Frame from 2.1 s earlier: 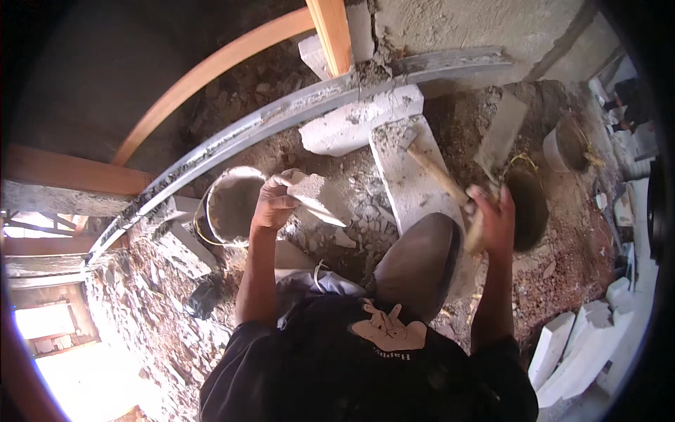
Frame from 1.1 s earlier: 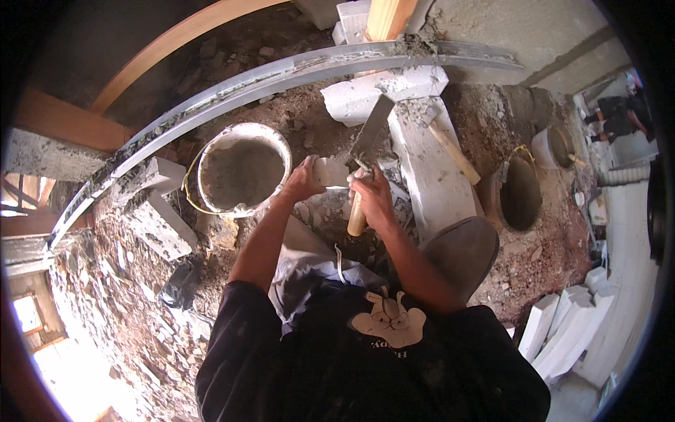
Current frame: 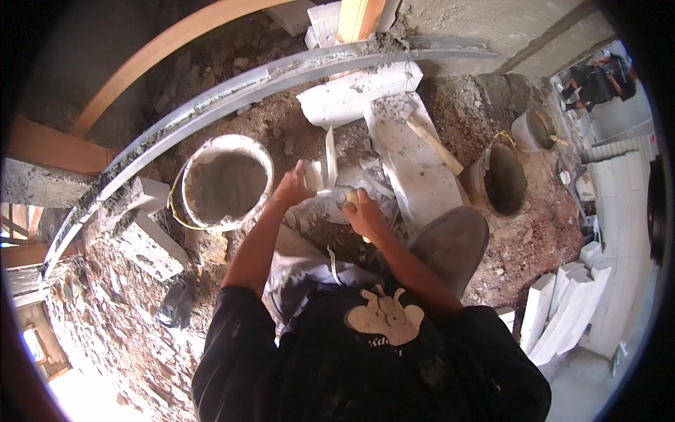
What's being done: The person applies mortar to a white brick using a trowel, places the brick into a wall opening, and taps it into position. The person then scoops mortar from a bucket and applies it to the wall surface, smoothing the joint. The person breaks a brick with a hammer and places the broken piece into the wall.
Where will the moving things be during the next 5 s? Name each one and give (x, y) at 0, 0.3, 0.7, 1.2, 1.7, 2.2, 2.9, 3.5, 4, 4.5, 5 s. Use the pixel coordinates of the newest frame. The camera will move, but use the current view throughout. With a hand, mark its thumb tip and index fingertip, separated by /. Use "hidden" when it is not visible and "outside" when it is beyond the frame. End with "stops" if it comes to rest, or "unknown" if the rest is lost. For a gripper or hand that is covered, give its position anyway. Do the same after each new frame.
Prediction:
white brick piece: (314, 175) (316, 175) (314, 176) (309, 178) (311, 177) (314, 175) (175, 250) (192, 234) (214, 227) (216, 228) (196, 236)
trowel with wooden handle: (337, 186) (337, 189) (335, 191) (358, 142) (335, 190) (346, 156) (278, 166) (211, 190) (255, 171) (269, 199) (253, 193)
left hand: (314, 193)/(303, 159) (315, 193)/(304, 160) (315, 193)/(301, 159) (310, 196)/(301, 164) (310, 194)/(302, 162) (315, 195)/(304, 164) (150, 258)/(160, 235) (166, 231)/(177, 213) (189, 222)/(205, 207) (194, 226)/(209, 205) (168, 239)/(180, 219)
right hand: (348, 196)/(359, 188) (351, 199)/(357, 189) (350, 201)/(354, 193) (349, 181)/(358, 175) (344, 198)/(353, 190) (344, 201)/(354, 196) (305, 186)/(302, 166) (230, 192)/(232, 192) (272, 177)/(269, 170) (284, 211)/(284, 207) (283, 200)/(277, 203)

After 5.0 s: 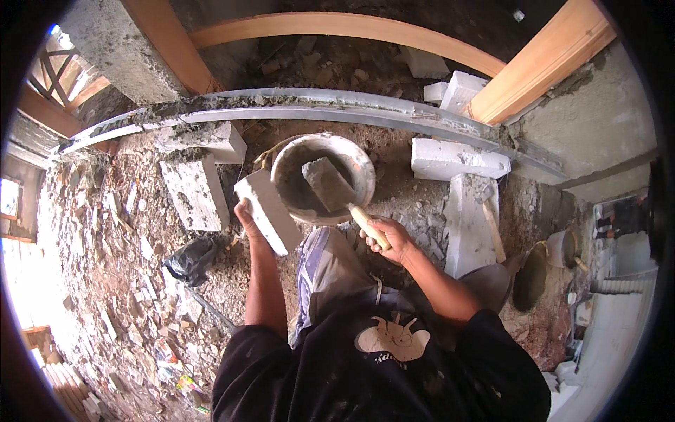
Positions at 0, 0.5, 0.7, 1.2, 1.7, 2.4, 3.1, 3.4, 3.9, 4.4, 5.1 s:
white brick piece: (269, 211) (303, 177) (321, 172) (321, 166) (321, 166) (311, 170) (338, 188) (335, 203) (323, 201) (268, 214) (272, 213)
trowel with wooden handle: (346, 203) (362, 169) (366, 182) (400, 169) (383, 193) (396, 202) (396, 209) (395, 173) (403, 172) (321, 180) (339, 184)
left hand: (240, 200)/(257, 187) (269, 167)/(293, 151) (287, 155)/(309, 137) (290, 145)/(315, 136) (293, 147)/(311, 138) (281, 161)/(293, 145) (319, 162)/(345, 157) (314, 171)/(345, 169) (292, 176)/(317, 169) (238, 201)/(256, 189) (244, 199)/(261, 187)
right hand: (372, 222)/(361, 221) (383, 227)/(379, 200) (380, 234)/(384, 208) (409, 234)/(415, 203) (413, 240)/(407, 210) (417, 248)/(417, 223) (429, 233)/(421, 215) (425, 210)/(418, 185) (420, 211)/(417, 184) (337, 188)/(337, 188) (376, 202)/(369, 195)

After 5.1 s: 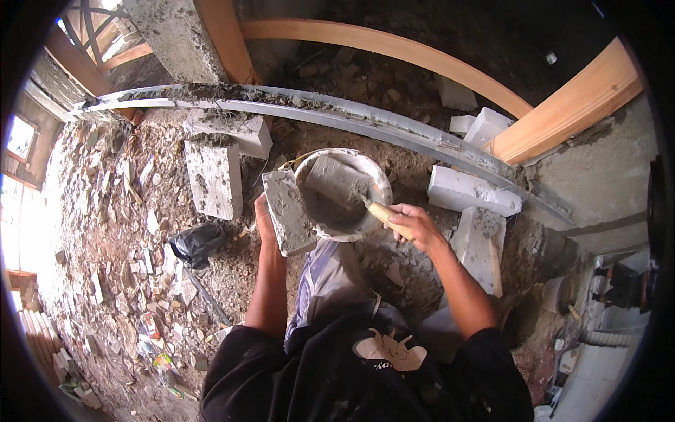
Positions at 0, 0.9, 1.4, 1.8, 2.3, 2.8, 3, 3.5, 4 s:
white brick piece: (289, 212) (321, 202) (338, 191) (372, 180) (343, 188) (304, 174) (302, 173) (285, 173) (279, 173)
trowel with wooden handle: (359, 196) (389, 190) (431, 185) (424, 114) (338, 123) (358, 185) (339, 184) (341, 211) (371, 210)
left hand: (265, 194)/(283, 186) (290, 182)/(314, 175) (297, 192)/(306, 179) (343, 206)/(314, 155) (343, 192)/(334, 150) (308, 178)/(277, 165) (302, 176)/(270, 167) (272, 183)/(247, 163) (273, 185)/(241, 158)
right hand: (391, 219)/(385, 212) (412, 233)/(415, 217) (366, 225)/(388, 203) (387, 186)/(405, 160) (355, 189)/(363, 157) (381, 203)/(380, 202) (349, 202)/(350, 201) (359, 219)/(364, 218) (409, 226)/(400, 219)

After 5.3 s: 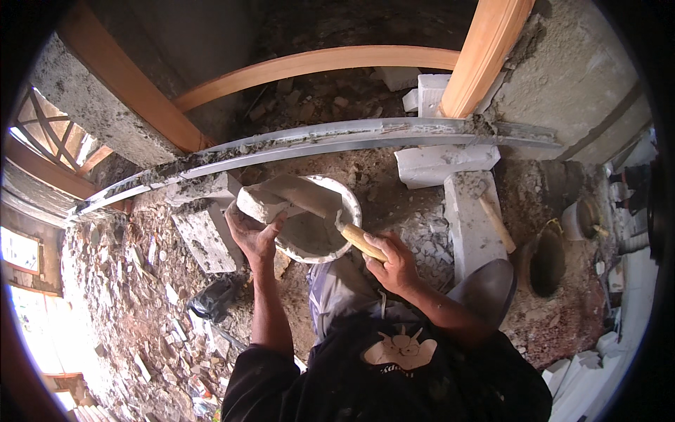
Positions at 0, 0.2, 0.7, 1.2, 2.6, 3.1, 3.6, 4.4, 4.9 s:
white brick piece: (269, 202) (263, 202) (253, 216) (239, 227) (237, 234) (234, 237) (236, 238) (240, 225) (243, 222)
trowel with wooden handle: (333, 214) (359, 213) (318, 212) (320, 232) (311, 230) (319, 225) (320, 228) (321, 241) (300, 239)
left hand: (280, 215)/(243, 197) (259, 218)/(225, 205) (253, 228)/(220, 216) (240, 237)/(205, 228) (232, 245)/(204, 239) (229, 249)/(201, 241) (231, 249)/(204, 239) (239, 233)/(210, 227) (248, 237)/(211, 222)
right hand: (372, 257)/(373, 237) (385, 251)/(386, 232) (327, 227)/(329, 224) (334, 236)/(338, 233) (324, 244)/(328, 240) (328, 240)/(333, 236) (324, 234)/(334, 241) (360, 279)/(356, 259) (344, 281)/(340, 258)

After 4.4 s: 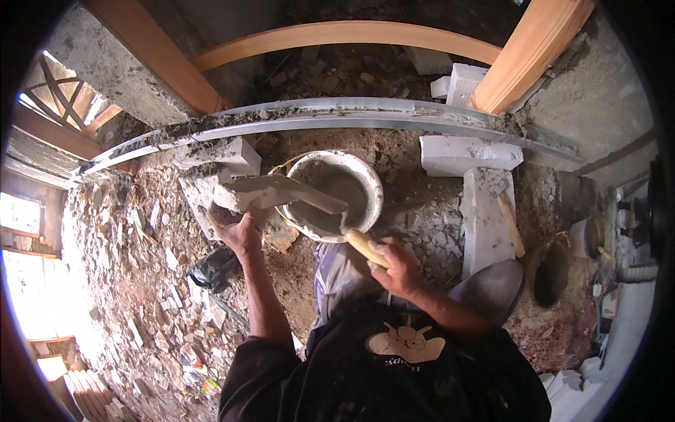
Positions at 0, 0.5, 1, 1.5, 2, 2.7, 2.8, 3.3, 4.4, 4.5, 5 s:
white brick piece: (253, 194) (257, 191) (251, 193) (322, 144) hidden hidden hidden hidden hidden hidden hidden
trowel with wooden handle: (337, 219) (318, 216) (357, 204) (349, 214) stops
left hand: (251, 202)/(220, 193) (261, 208)/(222, 189) (248, 209)/(214, 191) (317, 156)/(280, 104) unknown
right hand: (374, 264)/(373, 243) (359, 265)/(359, 241) (377, 235)/(375, 220) (372, 216)/(376, 204) (570, 151)/(581, 144) unknown

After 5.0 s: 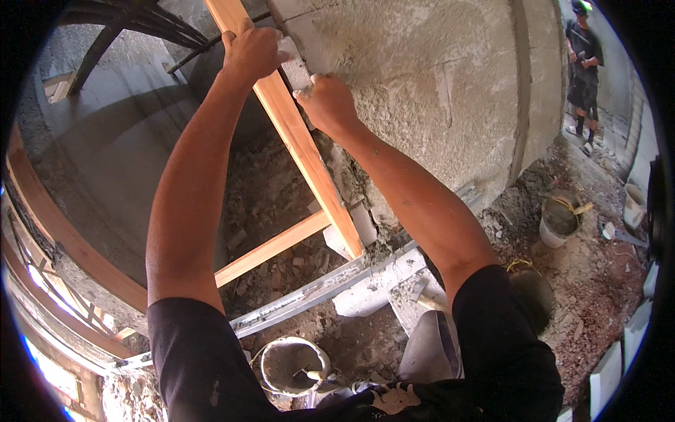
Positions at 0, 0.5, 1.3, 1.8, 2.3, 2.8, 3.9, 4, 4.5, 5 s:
trowel with wooden handle: (308, 373) (308, 373) (308, 373) (308, 373) (308, 373) (308, 373) (308, 373) (308, 373) (308, 373) (324, 355)
white mortar bucket with yellow handle: (294, 367) (294, 367) (294, 367) (294, 367) (294, 367) (294, 367) (294, 367) (294, 367) (294, 367) (306, 354)
left hand: (288, 57)/(276, 40) (287, 58)/(271, 43) (282, 57)/(270, 43) (279, 57)/(267, 43) (278, 63)/(263, 47) (280, 62)/(263, 45) (235, 235)/(212, 219) (230, 327)/(211, 324) (280, 383)/(285, 387) (281, 371)/(290, 376)
right hand: (300, 95)/(316, 88) (331, 109)/(335, 103) (318, 118)/(326, 115) (321, 115)/(325, 114) (328, 118)/(326, 116) (326, 129)/(325, 112) (400, 284)/(400, 276) (403, 293)/(403, 286) (445, 309)/(451, 303) (436, 329)/(446, 312)

